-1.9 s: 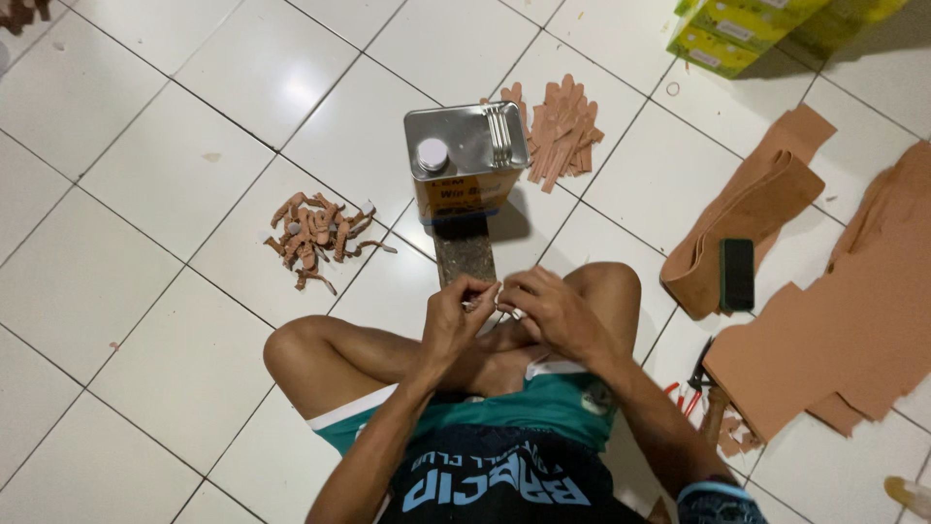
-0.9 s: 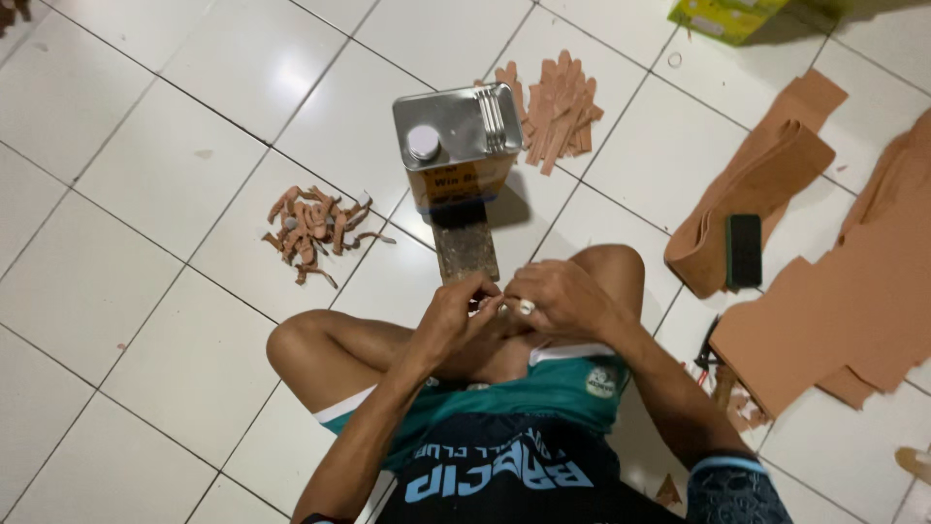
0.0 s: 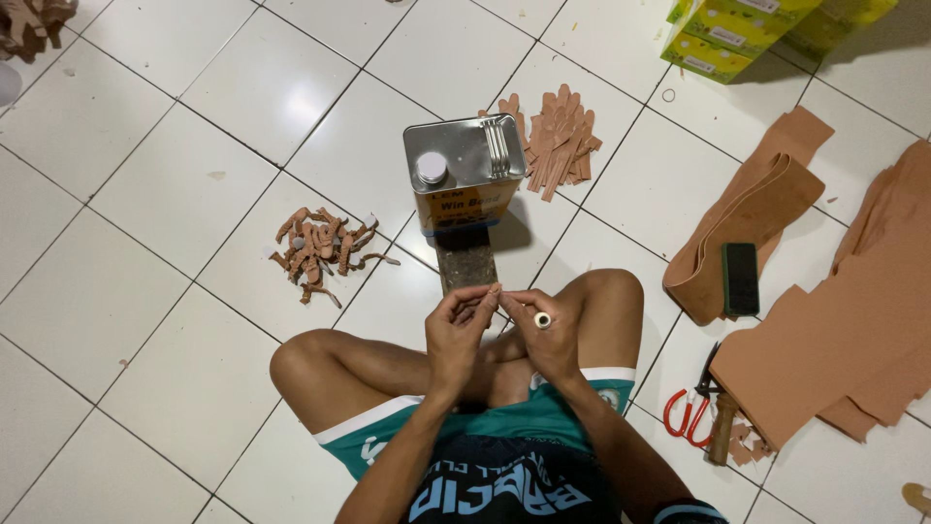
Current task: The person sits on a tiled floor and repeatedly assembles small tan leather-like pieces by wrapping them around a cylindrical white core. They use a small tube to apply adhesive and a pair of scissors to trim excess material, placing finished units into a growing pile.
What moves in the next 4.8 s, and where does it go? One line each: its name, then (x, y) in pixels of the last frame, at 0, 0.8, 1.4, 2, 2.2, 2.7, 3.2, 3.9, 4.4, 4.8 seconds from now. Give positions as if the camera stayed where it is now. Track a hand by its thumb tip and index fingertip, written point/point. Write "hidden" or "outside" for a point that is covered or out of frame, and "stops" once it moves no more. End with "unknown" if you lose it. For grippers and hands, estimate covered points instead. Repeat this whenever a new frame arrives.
cream thread spool: (543, 320) (553, 308) (544, 319) (516, 320) (519, 314) (517, 318) (502, 318) (497, 319) (491, 335) (490, 327)
wrapped tan leather piece: (495, 293) (498, 301) (491, 321) (488, 316) (475, 330) (494, 323) (485, 297) (500, 333) (475, 330) (471, 316)
left hand: (494, 300)/(492, 290) (499, 314)/(491, 295) (468, 299)/(474, 299) (485, 316)/(476, 288) (487, 327)/(490, 317) (499, 334)/(481, 281) (483, 298)/(454, 259) (505, 340)/(502, 283) (482, 347)/(492, 285) (481, 324)/(476, 272)
right hand: (508, 304)/(503, 298) (516, 301)/(508, 294) (511, 313)/(502, 308) (495, 323)/(502, 323) (494, 318)/(499, 321) (521, 294)/(519, 290) (500, 331)/(494, 307) (506, 313)/(507, 301) (498, 341)/(484, 322) (495, 340)/(476, 322)

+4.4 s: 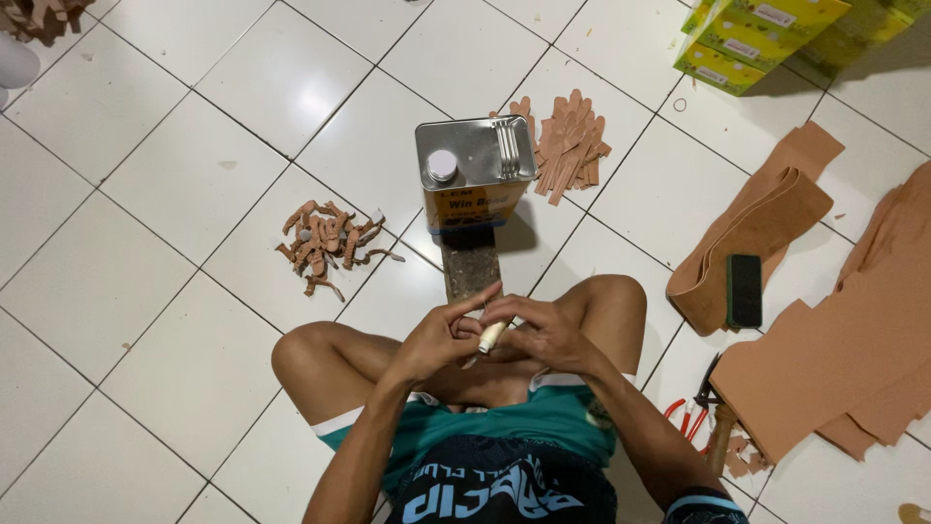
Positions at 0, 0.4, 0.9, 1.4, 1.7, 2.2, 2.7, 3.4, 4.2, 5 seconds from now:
cream thread spool: (493, 335) (493, 326) (526, 316) (509, 307) (529, 309) (538, 334) (545, 356) (540, 361) stops
wrapped tan leather piece: (477, 329) (474, 315) (469, 282) (475, 292) (461, 277) (480, 294) (470, 284) (523, 358) (537, 350) (528, 344)
red-handled scissors: (695, 409) (695, 409) (695, 409) (695, 409) (695, 409) (695, 409) (695, 409) (696, 400) (616, 373) (598, 371)
left hand: (484, 346)/(496, 285) (484, 323)/(481, 272) (469, 290)/(457, 274) (477, 299)/(458, 279) (457, 283)/(450, 263) (480, 299)/(480, 290) (467, 294)/(460, 273) (530, 347)/(526, 345) (538, 340)/(542, 331) (524, 333)/(530, 323)
right hand: (500, 341)/(487, 321) (497, 340)/(479, 321) (503, 325)/(504, 310) (493, 304)/(490, 293) (501, 313)/(498, 291) (496, 302)/(490, 292) (528, 363)/(523, 371) (680, 408)/(707, 407) (566, 410)/(603, 378) (558, 404)/(595, 374)

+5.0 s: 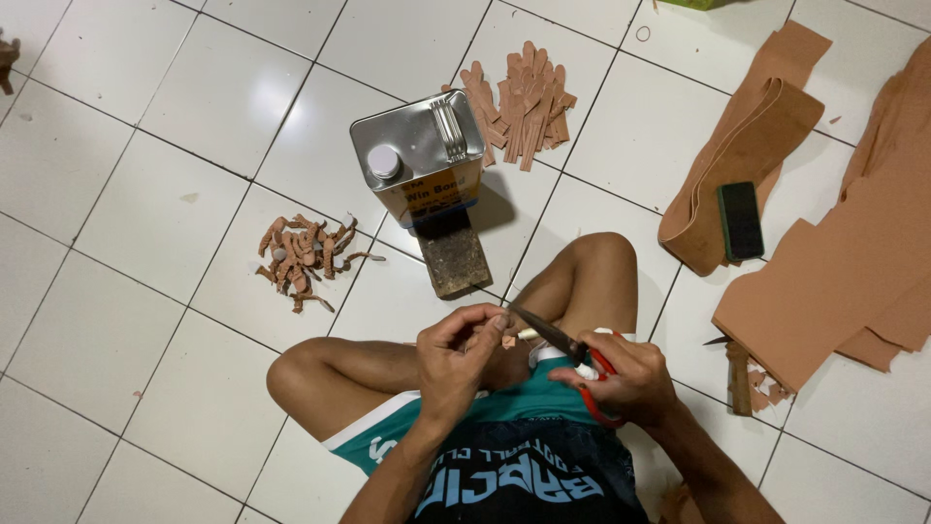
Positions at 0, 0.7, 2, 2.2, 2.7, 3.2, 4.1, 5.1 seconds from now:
wrapped tan leather piece: (505, 332) (503, 336) (450, 337) (377, 283) hidden hidden hidden hidden
red-handled scissors: (573, 351) (588, 351) (665, 367) (663, 368) (652, 357) stops
left hand: (498, 322)/(504, 309) (500, 330)/(502, 319) (436, 318)/(431, 306) (361, 281)/(349, 273) (385, 277)/(373, 247) (339, 258)/(311, 223) (351, 249)/(350, 226) (400, 313)/(390, 307)
right hand: (550, 383)/(583, 346) (569, 386)/(595, 340) (644, 371)/(670, 367) (639, 377)/(661, 377) (629, 352)/(660, 342) (614, 317)/(661, 306) (580, 263)/(642, 250) (550, 134)/(555, 130)

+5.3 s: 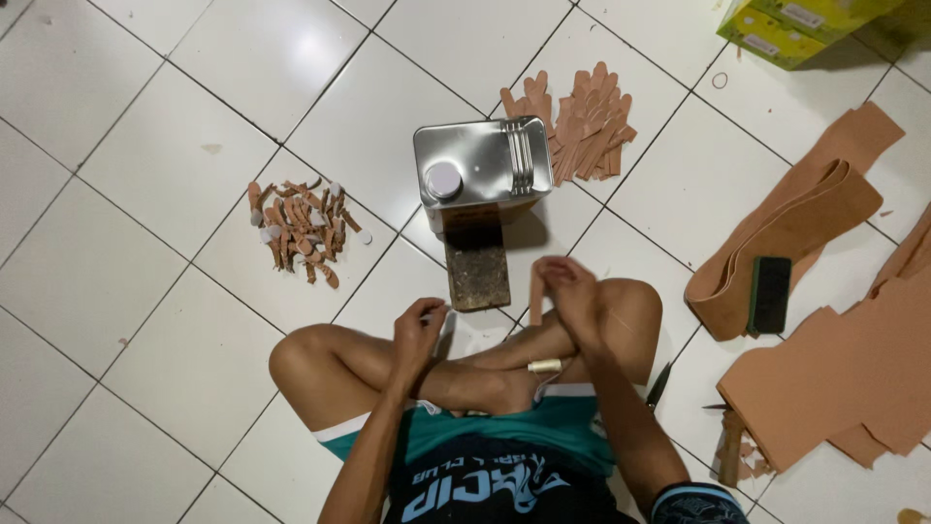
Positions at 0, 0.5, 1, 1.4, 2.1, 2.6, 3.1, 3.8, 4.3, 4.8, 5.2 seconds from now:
tan leather strip with rounded end: (537, 294) (490, 313) (489, 318) (489, 316) (489, 309) (489, 303) (482, 303) (486, 303) (484, 300) (483, 294) (485, 291)
small white round piece: (435, 314) (483, 292) hidden hidden hidden hidden hidden hidden hidden hidden hidden
left hand: (443, 307)/(440, 302) (482, 294)/(480, 307) (479, 296)/(479, 309) (482, 302)/(481, 312) (482, 299)/(481, 304) (486, 291)/(481, 294) (488, 293)/(488, 293) stops
right hand: (545, 271)/(543, 265) (490, 288)/(492, 285) (489, 289)/(494, 288) (495, 298)/(498, 296) (494, 290)/(496, 290) (494, 283)/(496, 300) (493, 292)/(490, 292) stops

